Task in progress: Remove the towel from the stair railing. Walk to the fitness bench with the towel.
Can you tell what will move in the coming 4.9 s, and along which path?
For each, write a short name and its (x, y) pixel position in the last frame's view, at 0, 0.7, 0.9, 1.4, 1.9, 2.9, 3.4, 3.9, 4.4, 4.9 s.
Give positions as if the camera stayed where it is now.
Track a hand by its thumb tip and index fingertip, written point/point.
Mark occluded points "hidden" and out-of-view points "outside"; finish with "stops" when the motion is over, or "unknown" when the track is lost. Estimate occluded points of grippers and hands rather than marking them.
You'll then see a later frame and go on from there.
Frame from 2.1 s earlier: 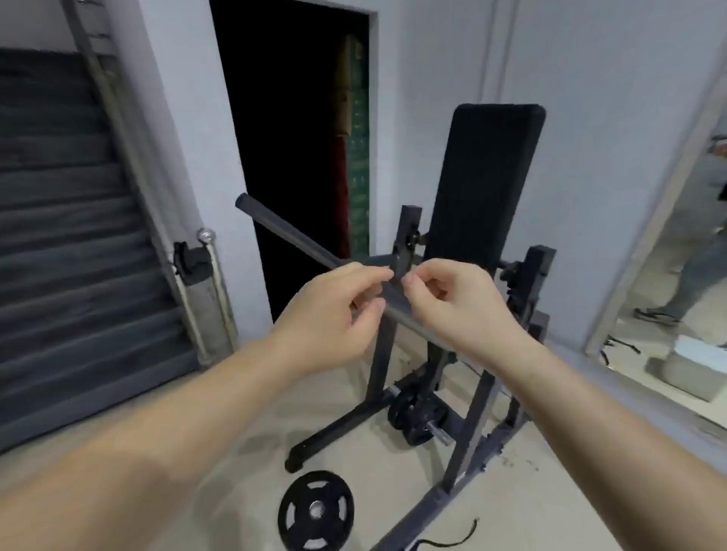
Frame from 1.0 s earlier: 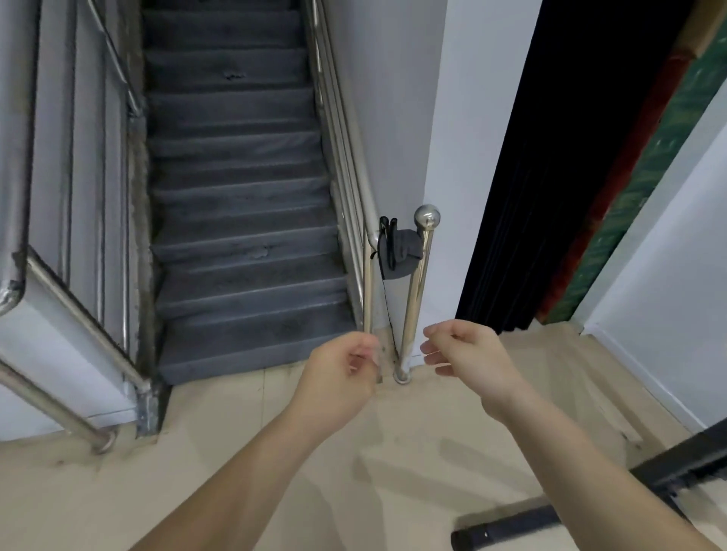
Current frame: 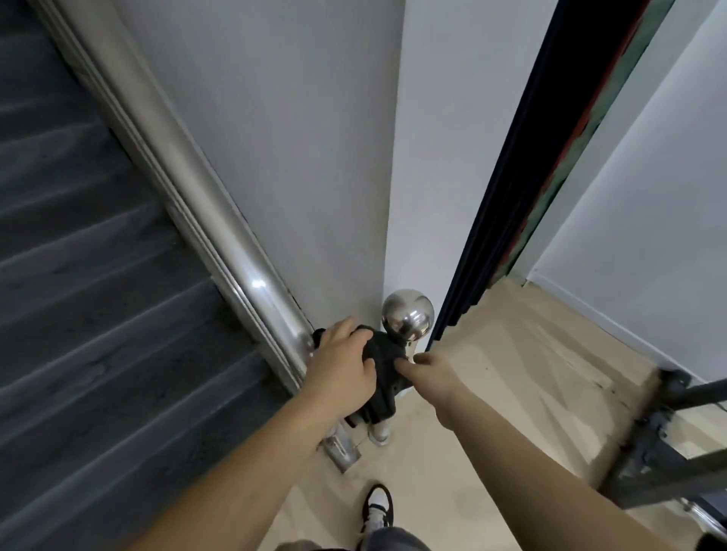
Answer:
gray towel with green lining: (381, 369) (369, 352) (388, 364) outside hidden hidden hidden hidden hidden hidden
left hand: (372, 354)/(371, 329) (327, 318)/(333, 311) (346, 312)/(349, 292) outside unknown
right hand: (396, 359)/(404, 361) (377, 324)/(369, 321) (410, 336)/(389, 319) outside unknown

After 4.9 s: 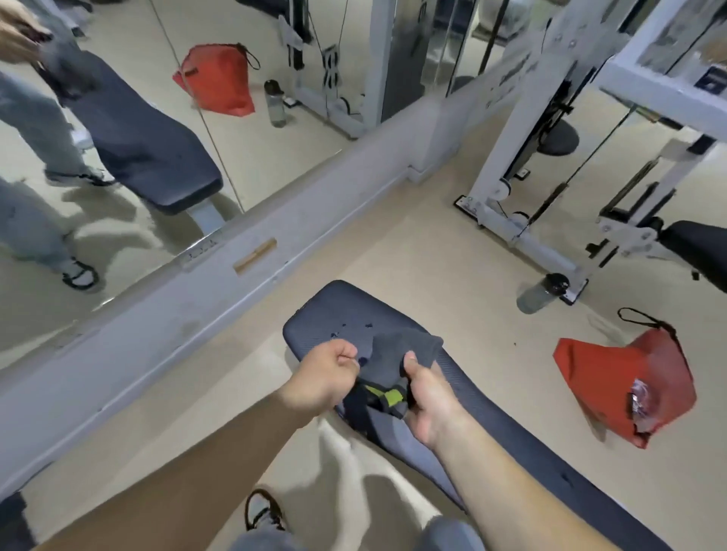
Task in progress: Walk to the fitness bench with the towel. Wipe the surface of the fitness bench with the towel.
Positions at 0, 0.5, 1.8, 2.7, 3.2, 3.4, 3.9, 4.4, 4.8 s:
gray towel with green lining: (392, 369) (381, 315) (332, 341) (330, 334) (335, 394) (342, 396) (367, 366) (408, 362) (409, 367)
left hand: (349, 361)/(359, 359) (320, 355)/(319, 350) (307, 373)/(309, 360) (295, 375)/(295, 355) (332, 412)/(340, 382) (339, 419)/(346, 384) (378, 389)/(375, 360) (406, 378)/(411, 354) (415, 384)/(418, 358)
right hand: (406, 355)/(400, 351) (366, 334)/(370, 316) (324, 364)/(323, 340) (322, 354)/(321, 332) (340, 419)/(340, 391) (388, 390)/(388, 384) (419, 375)/(417, 366) (444, 382)/(438, 370) (438, 382)/(434, 372)

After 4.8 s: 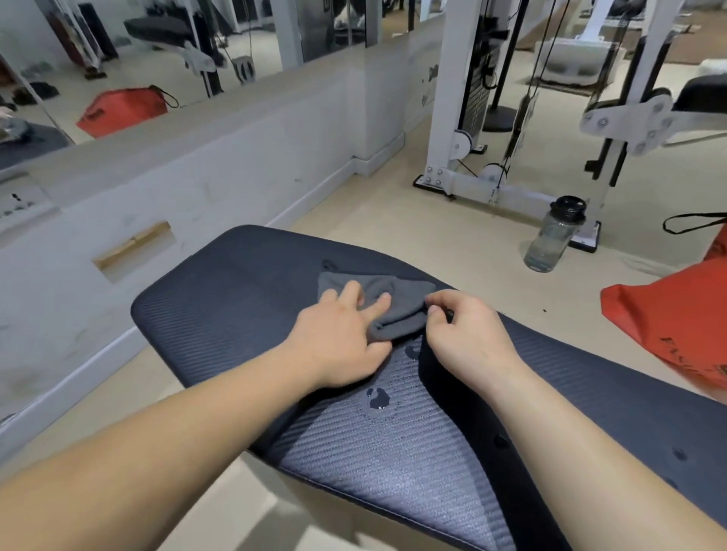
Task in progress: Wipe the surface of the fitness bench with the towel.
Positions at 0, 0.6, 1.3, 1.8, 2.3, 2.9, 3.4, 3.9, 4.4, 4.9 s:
gray towel with green lining: (373, 304) (254, 324) (264, 379) (252, 385) (309, 359) (338, 364) (439, 371) (454, 327) (387, 324) (412, 384)
left hand: (390, 331)/(387, 289) (276, 352)/(252, 316) (212, 400)/(221, 368) (264, 457)/(269, 374) (332, 383)/(325, 339) (393, 387)/(369, 346) (472, 408)/(474, 353) (469, 353)/(484, 321) (380, 362)/(403, 332) (415, 427)/(437, 380)
right hand: (433, 308)/(422, 299) (375, 328)/(369, 318) (258, 421)/(248, 362) (265, 437)/(239, 398) (500, 363)/(495, 377) (512, 380)/(496, 380) (519, 373)/(500, 372) (579, 380)/(547, 370) (572, 383)/(538, 370) (592, 402)/(561, 368)

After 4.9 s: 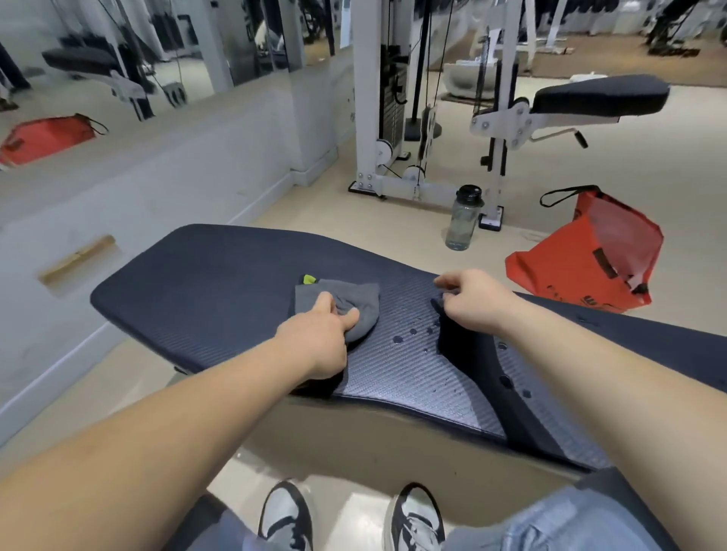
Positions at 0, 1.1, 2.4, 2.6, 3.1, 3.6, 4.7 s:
gray towel with green lining: (334, 311) (402, 276) (387, 302) (456, 368) (441, 323) (458, 286) (515, 353)
left hand: (338, 339)/(354, 309) (412, 299)/(421, 284) (393, 333)/(404, 310) (461, 410)/(479, 389) (455, 350)/(456, 336) (462, 301)/(470, 294) (523, 386)/(536, 365)
right hand: (449, 298)/(435, 285) (539, 318)/(507, 306) (523, 322)/(501, 317) (526, 323)/(504, 317) (574, 322)/(547, 297) (606, 340)/(574, 317) (601, 346)/(573, 338)

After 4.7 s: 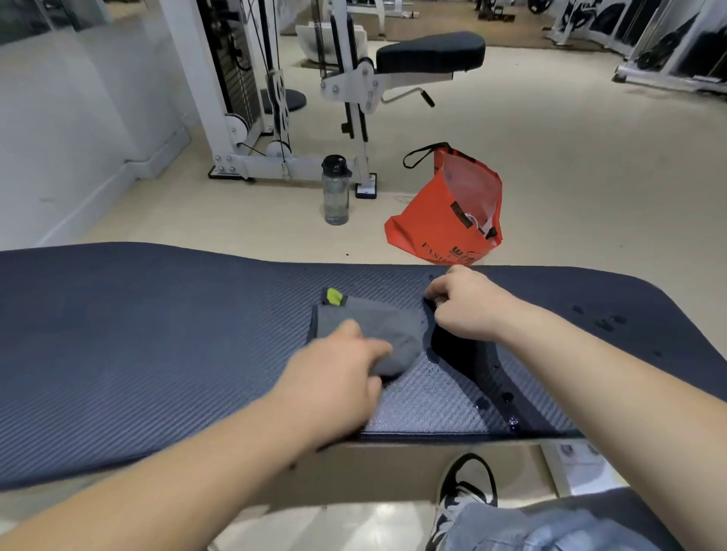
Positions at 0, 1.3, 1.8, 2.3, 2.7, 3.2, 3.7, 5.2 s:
gray towel with green lining: (363, 336) (346, 279) (371, 292) (401, 346) (382, 319) (446, 283) (430, 291) (503, 332)
left hand: (374, 370)/(388, 342) (372, 308)/(372, 280) (408, 317)/(392, 296) (438, 374)/(433, 351) (414, 345)/(413, 320) (453, 303)/(465, 279) (435, 315)/(446, 293) (413, 340)/(432, 329)
right hand: (445, 304)/(424, 301) (481, 301)/(454, 299) (493, 305)/(469, 302) (500, 301)/(473, 297) (507, 306)/(484, 311) (534, 303)/(508, 306) (537, 308)/(509, 306) (502, 355)/(502, 337)

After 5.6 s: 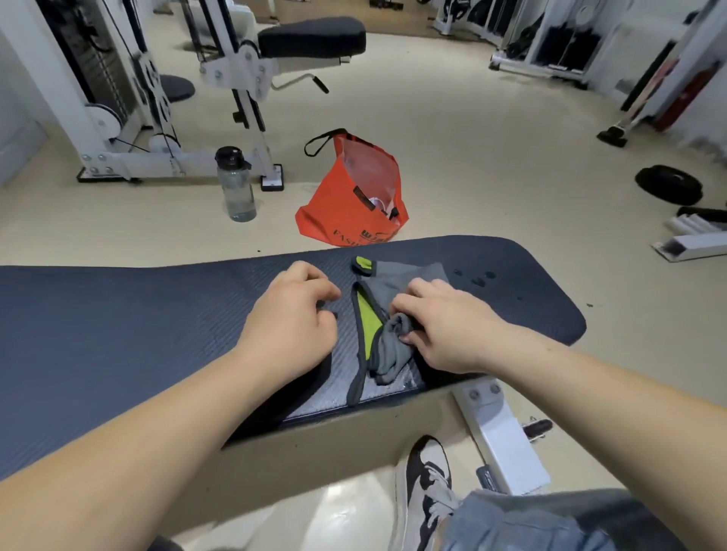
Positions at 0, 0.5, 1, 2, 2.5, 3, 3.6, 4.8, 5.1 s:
gray towel with green lining: (398, 316) (394, 328) (413, 308) (474, 255) (472, 269) (464, 273) (549, 290) (511, 310) (517, 304)
left hand: (317, 309)/(338, 297) (421, 390)/(420, 329) (440, 339)/(431, 305) (504, 271)/(495, 241) (497, 295)/(496, 260) (489, 297)/(489, 261) (566, 323)/(576, 304) (472, 232)/(478, 232) (559, 345)/(543, 306)
right hand: (402, 331)/(393, 314) (457, 295)/(448, 296) (528, 276)/(509, 264) (567, 276)/(548, 277) (567, 292)/(548, 275) (582, 301)/(564, 303) (607, 255)/(579, 278) (541, 287)/(540, 287) (564, 275)/(554, 282)

